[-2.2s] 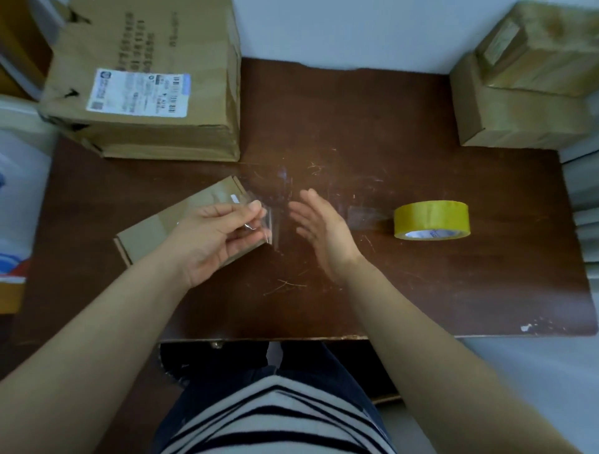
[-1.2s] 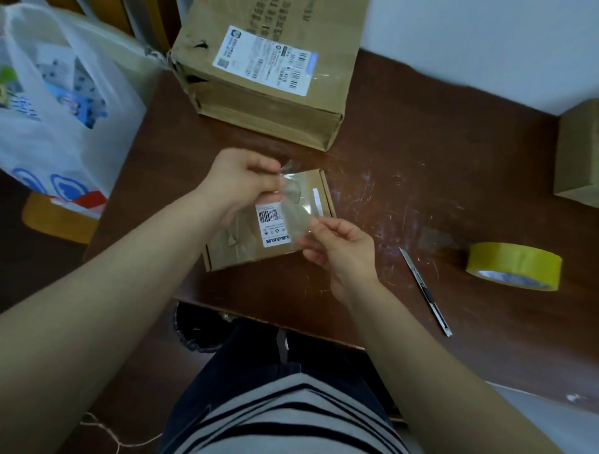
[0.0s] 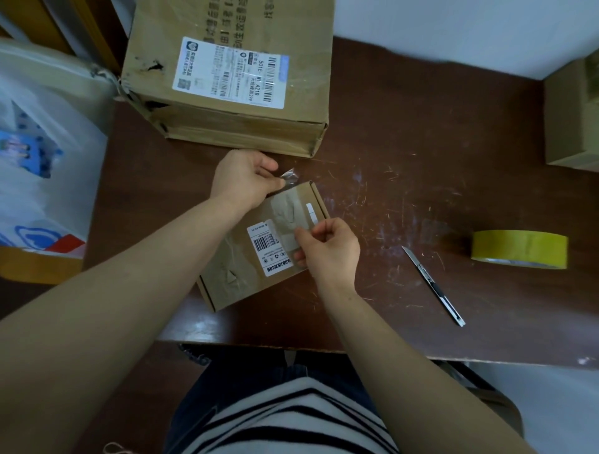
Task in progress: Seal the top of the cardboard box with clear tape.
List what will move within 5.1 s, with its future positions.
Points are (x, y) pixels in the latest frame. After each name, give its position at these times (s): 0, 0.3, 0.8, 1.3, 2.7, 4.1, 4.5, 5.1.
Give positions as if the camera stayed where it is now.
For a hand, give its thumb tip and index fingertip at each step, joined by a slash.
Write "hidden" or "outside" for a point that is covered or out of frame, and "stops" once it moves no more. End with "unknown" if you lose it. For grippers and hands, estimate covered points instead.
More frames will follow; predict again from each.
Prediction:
yellow tape roll: (519, 249) (519, 249) (519, 249) (519, 249) (519, 249) (503, 252) (523, 258) (532, 259)
clear tape strip: (293, 208) (293, 213) (294, 219) (288, 227) (307, 235) (307, 235) hidden hidden
left hand: (285, 178)/(277, 165) (285, 183)/(278, 168) (300, 198)/(290, 177) (290, 192)/(289, 189) (300, 185)/(276, 195) (429, 260)/(435, 242) (459, 227)/(469, 198) (475, 234)/(472, 224)
right hand: (300, 233)/(311, 234) (301, 232)/(310, 231) (297, 228)/(308, 229) (274, 250)/(289, 204) (307, 258)/(327, 214) (462, 226)/(474, 224) (481, 235)/(504, 241) (486, 232)/(502, 236)

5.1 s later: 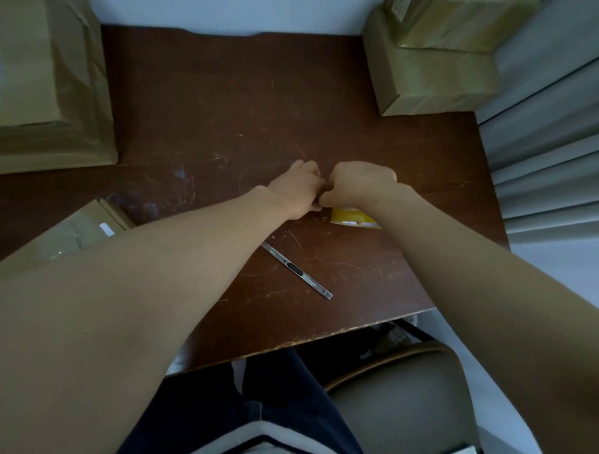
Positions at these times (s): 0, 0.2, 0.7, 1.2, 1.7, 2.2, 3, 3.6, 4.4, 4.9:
yellow tape roll: (356, 214) (352, 217) (365, 201) (379, 221) (378, 220) (383, 211) (352, 216) (327, 219) stops
metal utility knife: (294, 269) (294, 269) (294, 269) (294, 269) (294, 269) (294, 269) (294, 269) (277, 260) (251, 247) (236, 241)
clear tape strip: hidden hidden hidden hidden hidden hidden hidden hidden (210, 235) (197, 237)
left hand: (321, 201)/(321, 192) (321, 203)/(321, 199) (297, 214)/(307, 192) (268, 212)/(284, 204) (241, 215)/(246, 206) (204, 217)/(200, 206) (175, 227)/(172, 223) (175, 229)/(173, 229) stops
right hand: (320, 198)/(335, 198) (319, 202)/(335, 200) (306, 197)/(307, 196) (331, 184)/(322, 186) (326, 205)/(332, 182) (327, 206)/(354, 192) (307, 208)/(302, 194) (264, 255)/(254, 246) (254, 260)/(241, 261) (240, 248)/(244, 256)

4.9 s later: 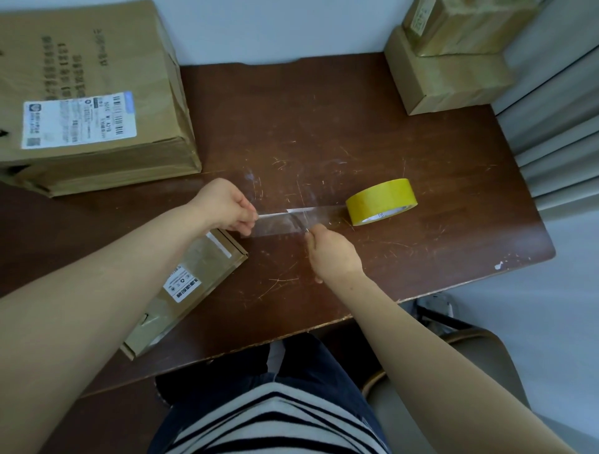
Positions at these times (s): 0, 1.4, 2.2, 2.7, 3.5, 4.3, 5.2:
metal utility knife: (303, 227) (329, 266) stops
clear tape strip: (274, 224) (211, 294) (152, 326) (136, 323) (140, 317) (133, 315) (134, 319)
left hand: (254, 219)/(254, 219) (205, 300)/(202, 289) (148, 344)/(98, 346) (151, 335)/(107, 363) (152, 326)/(113, 352) (198, 339)/(137, 306) (164, 327)/(141, 299)
right hand: (310, 230)/(311, 239) (224, 277)/(227, 272) (146, 298)/(140, 301) (117, 307)/(111, 306) (114, 309)/(74, 290) (107, 273)/(115, 274) (106, 274)/(112, 274)

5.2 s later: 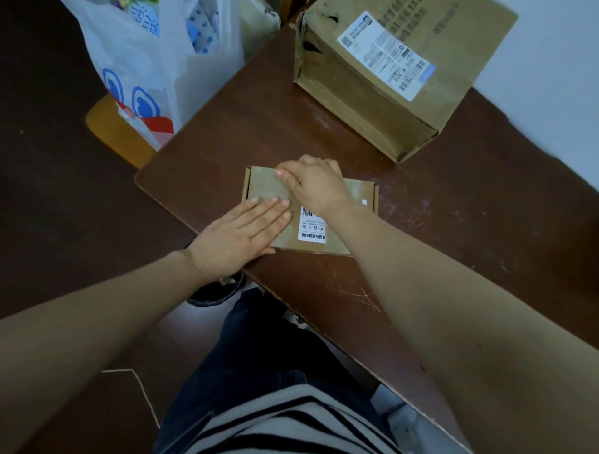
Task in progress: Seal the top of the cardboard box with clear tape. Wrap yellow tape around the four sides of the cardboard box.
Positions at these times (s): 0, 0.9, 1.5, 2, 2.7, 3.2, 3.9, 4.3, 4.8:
yellow tape roll: (531, 338) (531, 338) (531, 338) (504, 332) (505, 338) (501, 350) (531, 361) (562, 420) (406, 320)
clear tape strip: (270, 215) (269, 227) stops
left hand: (276, 241)/(282, 206) (282, 256)/(272, 203) (333, 261)/(322, 210) (414, 288)/(423, 260) (408, 289)/(417, 264) (415, 288)/(416, 273) (448, 285)/(445, 307) (466, 255)/(464, 262) (380, 171)/(375, 171)
right hand: (280, 167)/(276, 169) (327, 155)/(323, 136) (528, 277)/(536, 272) (483, 312)/(486, 312) (483, 303)/(490, 276) (493, 314)/(490, 309) (511, 302)/(516, 305) (524, 318)/(520, 331) (400, 271)/(411, 232)

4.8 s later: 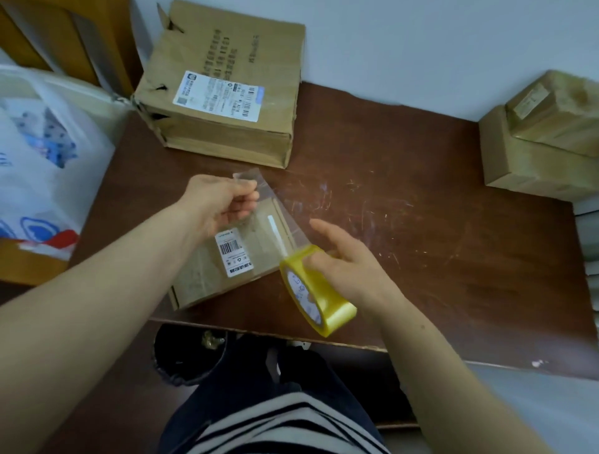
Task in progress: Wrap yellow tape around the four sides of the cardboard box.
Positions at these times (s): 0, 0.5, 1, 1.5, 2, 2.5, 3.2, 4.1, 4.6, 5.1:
small flat cardboard box: (227, 255) (227, 255) (227, 255) (227, 255) (227, 255) (227, 255) (227, 255) (222, 268) (226, 230) (221, 247)
yellow tape roll: (318, 290) (296, 313) (286, 319) (298, 316) (297, 312) (300, 316) (297, 314) (278, 260) (235, 216) (285, 265)
left hand: (259, 186)/(254, 188) (254, 193)/(253, 194) (249, 196)/(247, 196) (246, 192)/(246, 201) (230, 187)/(235, 175) (251, 294)/(242, 203) (261, 298)/(269, 240) (244, 271)/(238, 227) (239, 230)/(221, 196) (244, 235)/(236, 203)
right hand: (303, 255)/(302, 220) (284, 274)/(278, 274) (273, 277)/(271, 278) (275, 288)/(276, 291) (272, 282)/(274, 293) (269, 279)/(272, 286) (268, 277)/(271, 282) (276, 245)/(263, 213) (201, 165)/(225, 141) (257, 225)/(283, 226)

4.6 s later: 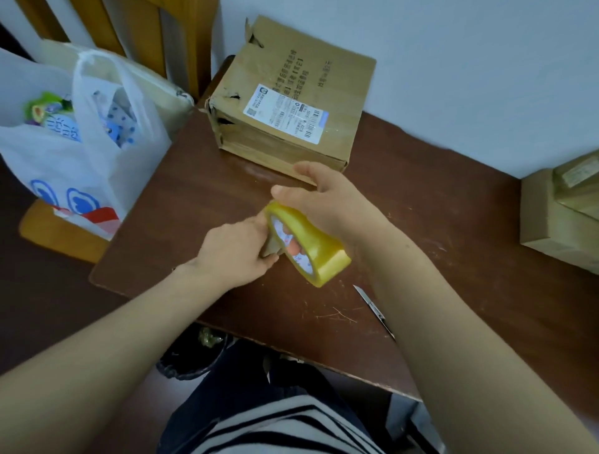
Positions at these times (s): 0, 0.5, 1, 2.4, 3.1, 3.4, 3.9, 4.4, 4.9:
small flat cardboard box: (270, 243) (260, 258) (270, 253) (244, 229) (241, 237) (242, 239) (244, 243) stops
yellow tape roll: (307, 243) (323, 294) (316, 288) (313, 300) (313, 305) (320, 310) (314, 326) stops
left hand: (283, 246)/(271, 210) (286, 251)/(281, 218) (297, 234)/(308, 191) (261, 268)/(244, 205) (260, 276)/(245, 187) (260, 280)/(242, 192) (260, 283)/(263, 198) (261, 286)/(273, 210) (257, 267)/(302, 244)
right hand: (274, 184)/(293, 162) (300, 244)/(321, 248) (292, 240)/(318, 229) (294, 255)/(309, 253) (292, 262)/(325, 236) (296, 267)/(315, 267) (286, 286)/(296, 295) (285, 290)/(291, 290) (284, 288)/(291, 291)

